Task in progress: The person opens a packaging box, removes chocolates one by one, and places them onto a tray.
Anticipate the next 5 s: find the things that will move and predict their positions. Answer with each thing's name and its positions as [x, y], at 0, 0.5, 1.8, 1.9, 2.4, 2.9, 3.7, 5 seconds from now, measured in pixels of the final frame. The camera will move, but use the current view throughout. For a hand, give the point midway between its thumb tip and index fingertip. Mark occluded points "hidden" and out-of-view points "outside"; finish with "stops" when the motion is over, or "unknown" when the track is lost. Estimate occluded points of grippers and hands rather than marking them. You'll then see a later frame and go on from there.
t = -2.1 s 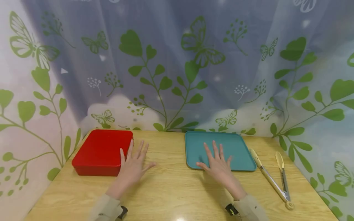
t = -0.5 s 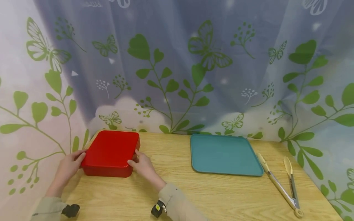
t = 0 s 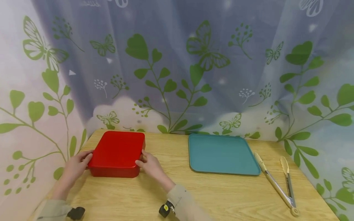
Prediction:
red square tin box base: [115, 172] [126, 173] [153, 178] [155, 179] [163, 184] [166, 188] [166, 185] [166, 185]
red square tin lid: [117, 149] [128, 150] [155, 154] [156, 155] [164, 158] [167, 161] stops
left hand: [98, 151] [108, 152] [135, 155] [137, 156] [144, 159] [147, 161] [147, 154] [147, 155]
right hand: [141, 153] [151, 153] [177, 159] [179, 160] [187, 163] [190, 165] [193, 154] [191, 156]

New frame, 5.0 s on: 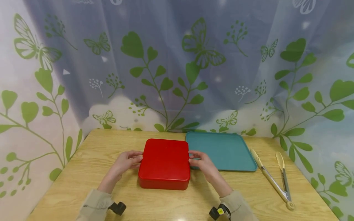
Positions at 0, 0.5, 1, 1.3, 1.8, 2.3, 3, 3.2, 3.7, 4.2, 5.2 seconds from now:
red square tin lid: [165, 159] [165, 159] [165, 156] [165, 155] [166, 149] [167, 140] [166, 151] [166, 152] [150, 148] [116, 154] [105, 169]
left hand: [144, 154] [145, 154] [144, 152] [143, 148] [144, 143] [142, 141] [145, 145] [144, 147] [129, 146] [96, 152] [87, 165]
right hand: [188, 154] [189, 154] [190, 149] [189, 148] [190, 144] [191, 144] [189, 146] [189, 147] [175, 144] [142, 149] [130, 173]

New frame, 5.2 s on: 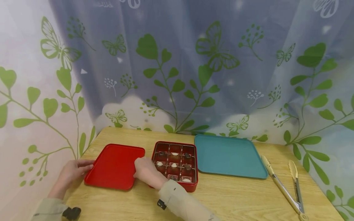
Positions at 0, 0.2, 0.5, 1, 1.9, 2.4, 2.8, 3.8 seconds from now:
metal tongs with cream tips: [289, 190] [289, 190] [289, 190] [289, 190] [289, 190] [289, 190] [287, 188] [263, 150]
left hand: [98, 161] [98, 162] [98, 160] [119, 143] [158, 152] [159, 154] stops
right hand: [139, 172] [140, 171] [139, 160] [165, 144] [254, 147] [278, 170] [274, 178] [258, 146]

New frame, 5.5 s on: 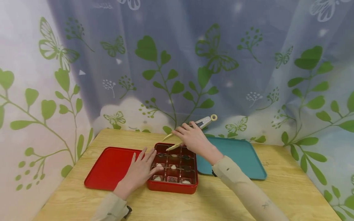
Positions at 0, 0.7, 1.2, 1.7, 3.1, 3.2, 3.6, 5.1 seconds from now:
metal tongs with cream tips: [191, 131] [169, 131] [169, 132] [180, 131] [170, 134] [170, 134] [180, 133] [188, 135]
round dark chocolate: [161, 155] [161, 155] [161, 155] [161, 155] [161, 155] [161, 155] [161, 155] [164, 144]
right hand: [176, 137] [164, 139] [164, 141] [170, 136] [164, 142] [165, 142] [170, 139] [174, 137]

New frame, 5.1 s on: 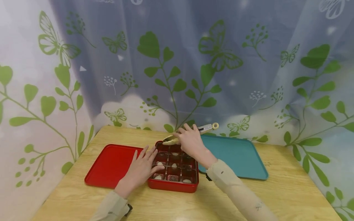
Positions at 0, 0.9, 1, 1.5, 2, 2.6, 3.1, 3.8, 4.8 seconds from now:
metal tongs with cream tips: [190, 134] [227, 139] [227, 140] [229, 143] [231, 140] [218, 134] [195, 134] [185, 135] [220, 132]
round dark chocolate: [165, 142] [205, 138] [205, 139] [204, 143] stops
round white chocolate: [175, 153] [175, 153] [175, 153] [175, 153] [175, 153] [175, 153] [175, 153] [174, 153] [192, 136]
right hand: [176, 136] [211, 136] [211, 137] [212, 141] [212, 136] [200, 134] [183, 140] [179, 144] [203, 131]

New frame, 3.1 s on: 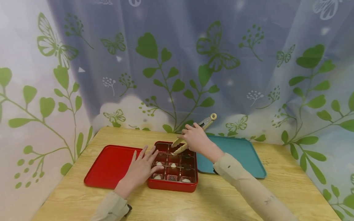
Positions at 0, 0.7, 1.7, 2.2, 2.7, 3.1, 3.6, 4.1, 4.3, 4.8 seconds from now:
metal tongs with cream tips: [194, 134] [184, 135] [218, 132] [242, 135] [241, 139] [242, 140] [239, 140] [220, 136] [211, 135] [197, 135]
round white chocolate: [174, 153] [173, 153] [190, 136] [217, 137] [218, 143] stops
right hand: [182, 139] [178, 144] [201, 131] [223, 134] [224, 138] [223, 137] [221, 136] [201, 138] [196, 141] [189, 142]

